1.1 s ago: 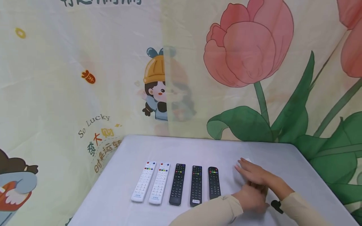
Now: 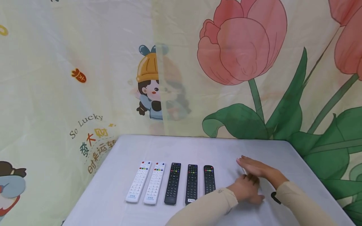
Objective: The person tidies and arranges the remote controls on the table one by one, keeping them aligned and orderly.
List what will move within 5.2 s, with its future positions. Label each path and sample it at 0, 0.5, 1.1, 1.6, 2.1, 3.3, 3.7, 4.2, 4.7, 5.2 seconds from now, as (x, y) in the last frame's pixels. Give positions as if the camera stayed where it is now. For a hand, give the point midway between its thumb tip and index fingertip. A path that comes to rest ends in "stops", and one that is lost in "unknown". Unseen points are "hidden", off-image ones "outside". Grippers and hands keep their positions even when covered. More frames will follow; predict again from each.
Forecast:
slim white remote with few black buttons: (248, 174) hidden hidden (231, 177) (230, 177) (226, 178) stops
left hand: (262, 189) (257, 192) (249, 198) (246, 201) (243, 201) (241, 205) (240, 207) stops
right hand: (238, 160) (235, 163) (228, 167) unknown

